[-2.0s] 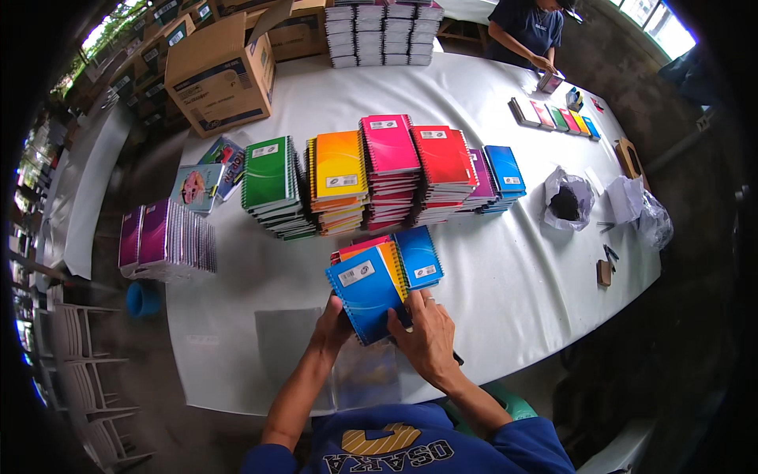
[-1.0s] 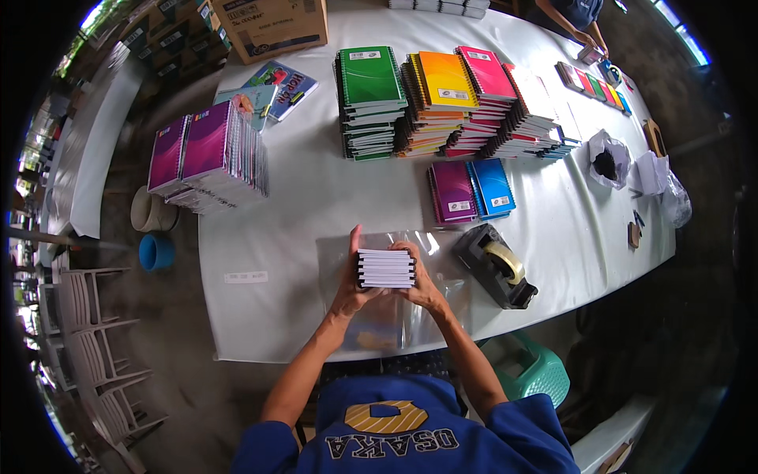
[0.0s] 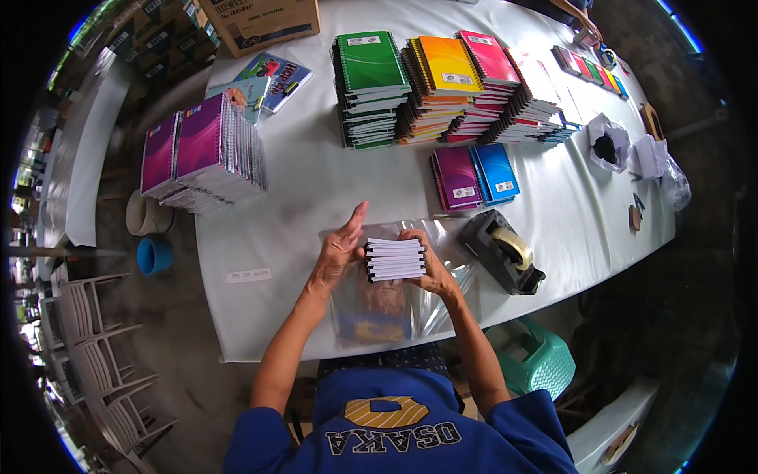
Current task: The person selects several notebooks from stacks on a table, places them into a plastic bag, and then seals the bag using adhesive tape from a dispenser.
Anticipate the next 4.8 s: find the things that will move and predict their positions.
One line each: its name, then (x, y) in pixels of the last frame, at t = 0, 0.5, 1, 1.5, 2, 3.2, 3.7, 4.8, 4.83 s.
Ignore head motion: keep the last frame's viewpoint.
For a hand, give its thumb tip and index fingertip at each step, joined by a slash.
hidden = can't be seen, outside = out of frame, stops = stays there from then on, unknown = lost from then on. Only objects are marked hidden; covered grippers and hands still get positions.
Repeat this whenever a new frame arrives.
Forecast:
stack of spiral notebooks with blue top cover: (394, 260) (396, 260) (394, 257) (398, 260) (406, 278) stops
left hand: (366, 255)/(365, 205) (370, 267)/(363, 214) (378, 282)/(370, 232) (379, 268)/(369, 231) (391, 272)/(386, 268) (359, 274)/(364, 255) stops
right hand: (393, 283)/(401, 241) (394, 282)/(401, 241) (393, 282)/(408, 236) (405, 275)/(413, 231) (411, 279)/(427, 268) (487, 272)/(517, 256) (498, 266)/(538, 234) (470, 285)/(484, 280) (469, 284)/(483, 279)

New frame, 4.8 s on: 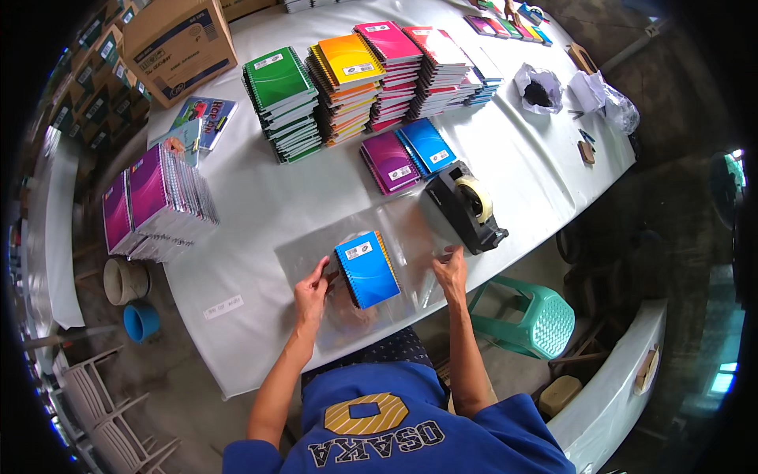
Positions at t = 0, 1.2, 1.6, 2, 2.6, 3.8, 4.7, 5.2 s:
clear plastic wrapping sheet: (370, 273) (353, 270) (375, 268) (370, 271) (361, 277) (361, 277) (353, 279) (364, 274)
left hand: (326, 278)/(325, 257) (373, 264)/(326, 243) (368, 267)/(326, 244) (367, 265)/(322, 245) (355, 272)/(317, 251) (355, 271)/(322, 256) (325, 298)/(285, 280) (361, 316)/(330, 288)
right hand: (433, 260)/(447, 251) (380, 290)/(382, 273) (417, 260)/(418, 245) (392, 250)/(388, 242) (388, 267)/(381, 252) (402, 268)/(389, 259) (383, 293)/(375, 289) (356, 295)/(362, 289)

